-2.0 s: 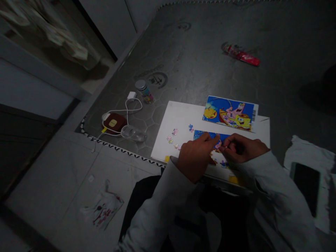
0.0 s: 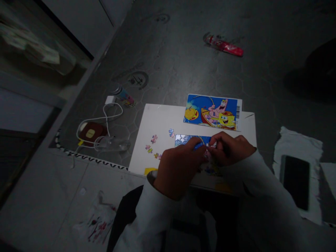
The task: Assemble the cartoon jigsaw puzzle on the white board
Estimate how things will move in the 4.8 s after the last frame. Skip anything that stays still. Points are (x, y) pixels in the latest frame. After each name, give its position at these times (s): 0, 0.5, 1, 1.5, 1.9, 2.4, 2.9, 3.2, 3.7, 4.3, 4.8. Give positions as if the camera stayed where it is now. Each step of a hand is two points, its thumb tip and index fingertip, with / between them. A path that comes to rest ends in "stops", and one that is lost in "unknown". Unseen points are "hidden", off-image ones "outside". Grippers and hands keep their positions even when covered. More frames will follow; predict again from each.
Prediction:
pink and yellow jigsaw piece: hidden hidden hidden hidden hidden hidden hidden hidden hidden (177, 131) (195, 144)
left hand: (201, 156)/(201, 150) (195, 159)/(202, 153) (195, 157)/(199, 151) (196, 155)/(195, 154) (194, 157)/(197, 152) (199, 159)/(195, 152) (191, 158)/(197, 149) (190, 159)/(198, 153) (189, 162)/(191, 159) (173, 134)/(173, 133) (191, 145)/(187, 146)
right hand: (210, 148)/(210, 146) (210, 150)/(210, 149) (208, 150)/(217, 151) (206, 151)/(216, 151) (205, 150)/(211, 150) (204, 149)/(209, 150) (204, 145)/(209, 147) (204, 144)/(210, 147) (203, 144)/(209, 147) (205, 145)/(213, 148) (207, 143)/(218, 146)

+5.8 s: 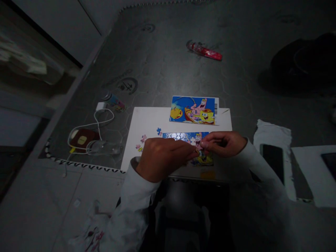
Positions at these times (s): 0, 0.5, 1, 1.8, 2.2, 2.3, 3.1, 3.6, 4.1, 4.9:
blue jigsaw piece: (159, 131) (159, 131) (159, 131) (159, 131) (159, 131) (159, 131) (159, 131) (159, 131) (159, 131) (176, 136)
pink and yellow jigsaw piece: (200, 146) (193, 151) (192, 151) (197, 151) (198, 152) (198, 152) hidden hidden hidden hidden
left hand: (197, 150)/(191, 151) (189, 158)/(182, 160) (187, 155)/(183, 156) (191, 150)/(194, 151) (194, 152)/(195, 153) (193, 150)/(195, 152) (181, 147)/(181, 149) (150, 142)/(152, 145) (154, 133)/(153, 128) (172, 139)/(175, 137)
right hand: (194, 147)/(197, 148) (193, 149)/(196, 149) (190, 150)/(192, 150) (201, 158)/(199, 155) (200, 159)/(201, 156) (200, 159)/(201, 155) (198, 144)/(202, 143) (203, 132)/(208, 137) (197, 135)/(204, 138) (198, 133)/(202, 139)

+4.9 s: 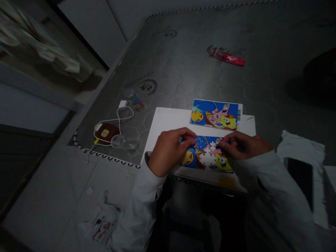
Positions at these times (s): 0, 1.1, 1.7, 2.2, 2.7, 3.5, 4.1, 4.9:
blue jigsaw piece: (196, 139) (204, 149) (208, 152) (210, 142) (213, 142) (214, 143) hidden hidden
left hand: (192, 140)/(196, 139) (200, 151)/(201, 144) (206, 155)/(207, 151) (207, 143)/(211, 142) (208, 142)/(213, 141) (209, 144)/(211, 142) (207, 143)/(208, 138) (207, 141)/(210, 141)
right hand: (220, 138)/(222, 144) (212, 148)/(214, 148) (211, 147)/(215, 147) (213, 148)/(216, 147) (212, 150)/(215, 147) stops

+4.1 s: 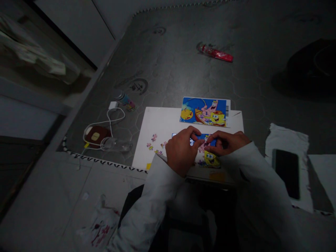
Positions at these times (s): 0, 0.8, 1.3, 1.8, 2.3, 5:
left hand: (198, 140)/(198, 136) (197, 138)/(200, 139) (194, 138)/(195, 137) (194, 138)/(195, 137) (195, 137)/(195, 137) (155, 155)/(159, 153)
right hand: (203, 148)/(207, 143) (203, 148)/(205, 143) (206, 138)/(210, 139) (203, 139)/(209, 138) (201, 138)/(209, 138) (209, 133)/(216, 135)

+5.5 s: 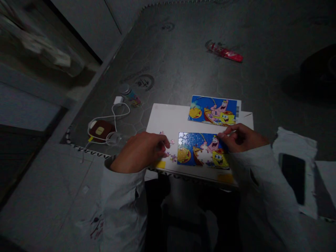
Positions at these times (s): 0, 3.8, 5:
left hand: (163, 153)/(167, 149) (168, 160)/(172, 158) (155, 150)/(157, 150)
right hand: (219, 133)/(225, 136) (218, 133)/(225, 136) (217, 159)/(222, 153)

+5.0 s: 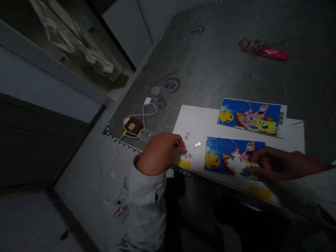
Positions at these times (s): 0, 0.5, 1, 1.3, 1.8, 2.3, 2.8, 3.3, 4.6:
pink jigsaw piece: (197, 144) (197, 144) (200, 147) (221, 154) (237, 168) (237, 170) hidden hidden hidden
left hand: (182, 150)/(183, 149) (190, 154)/(189, 154) (198, 147)/(196, 148) (213, 153)/(218, 153) (232, 168)/(229, 171) (232, 170)/(225, 171) (222, 176)/(221, 173) (225, 175)/(222, 172) (209, 149)/(204, 149)

